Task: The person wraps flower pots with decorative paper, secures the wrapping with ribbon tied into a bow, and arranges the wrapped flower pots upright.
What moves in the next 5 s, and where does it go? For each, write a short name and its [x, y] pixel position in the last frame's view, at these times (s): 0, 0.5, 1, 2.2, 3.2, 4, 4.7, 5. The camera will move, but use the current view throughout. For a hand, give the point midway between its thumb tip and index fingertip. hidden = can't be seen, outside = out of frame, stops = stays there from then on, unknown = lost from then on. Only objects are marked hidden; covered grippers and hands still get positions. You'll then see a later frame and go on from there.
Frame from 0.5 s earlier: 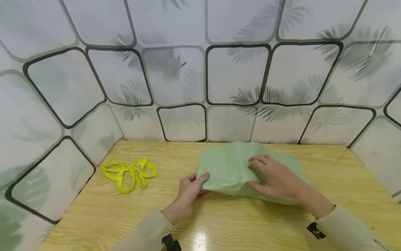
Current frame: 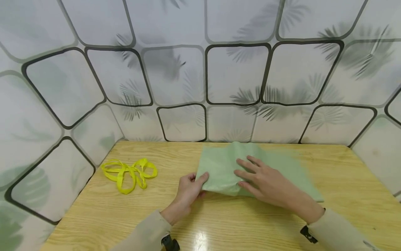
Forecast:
flower pot wrapped in green paper: [244, 169] [245, 170] [243, 166] [238, 172] [233, 173] stops
left hand: [207, 175] [214, 167] [220, 166] [223, 167] [222, 166] [233, 174] [222, 168] [223, 173]
right hand: [236, 178] [234, 178] [231, 179] [239, 177] [231, 175] [234, 171] stops

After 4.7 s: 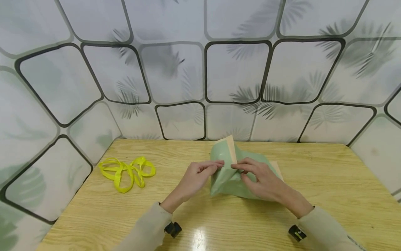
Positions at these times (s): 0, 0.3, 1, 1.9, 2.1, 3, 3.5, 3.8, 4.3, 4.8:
flower pot wrapped in green paper: [232, 172] [231, 172] [229, 171] [229, 171] [228, 172] [232, 172] [241, 172] stops
left hand: [221, 168] [222, 172] [226, 178] [223, 177] [222, 179] [227, 181] stops
right hand: [236, 170] [236, 168] [233, 177] [232, 178] [231, 180] [238, 179] [274, 166] [276, 173] [273, 175] [267, 163]

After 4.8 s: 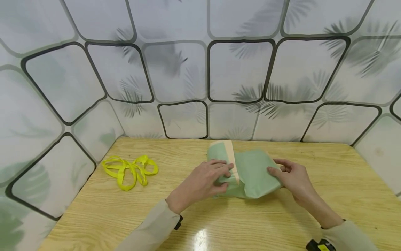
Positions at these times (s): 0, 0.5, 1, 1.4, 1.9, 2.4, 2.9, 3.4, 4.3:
flower pot wrapped in green paper: [241, 171] [239, 171] [235, 170] [230, 168] [226, 167] [224, 168] [224, 166] [225, 169] [225, 170]
left hand: [228, 181] [228, 181] [228, 181] [229, 181] [227, 176] [216, 158] [218, 161] [217, 162] [222, 176]
right hand: [269, 163] [258, 155] [246, 155] [236, 159] [229, 164] [221, 168] [218, 174] [231, 175] [229, 180]

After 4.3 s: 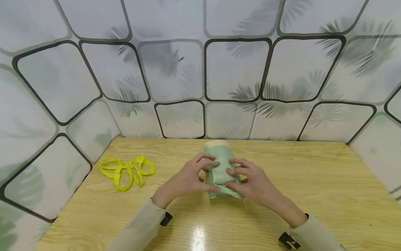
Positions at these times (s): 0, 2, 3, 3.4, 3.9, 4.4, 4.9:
yellow ribbon: [127, 168] [121, 167] [124, 166] [127, 165] [132, 164] stops
left hand: [219, 175] [156, 171] [165, 139] [192, 126] [233, 122] [220, 160] [221, 185]

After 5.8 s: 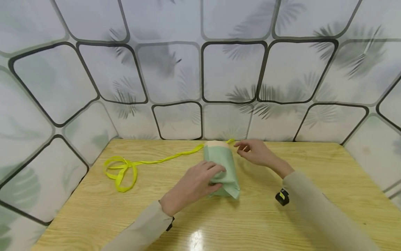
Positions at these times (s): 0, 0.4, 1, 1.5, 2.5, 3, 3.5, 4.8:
yellow ribbon: [132, 165] [132, 164] [135, 164] [157, 159] [186, 157] stops
right hand: [236, 150] [231, 140] [252, 142] [283, 150] [329, 161] unknown

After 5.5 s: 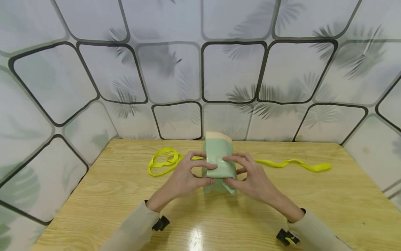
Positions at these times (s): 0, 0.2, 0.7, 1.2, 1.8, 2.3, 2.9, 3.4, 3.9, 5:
flower pot wrapped in green paper: [219, 162] [218, 154] stops
yellow ribbon: [180, 159] [180, 159] [180, 159] [180, 159] [180, 159] [194, 158] [187, 154] [193, 159] [192, 160] [197, 158]
left hand: [215, 174] [214, 167] [213, 163] [214, 163] [197, 155] [165, 164] [132, 128] [150, 173] [165, 180] [205, 141]
right hand: [224, 169] [222, 161] [219, 160] [217, 159] [215, 162] stops

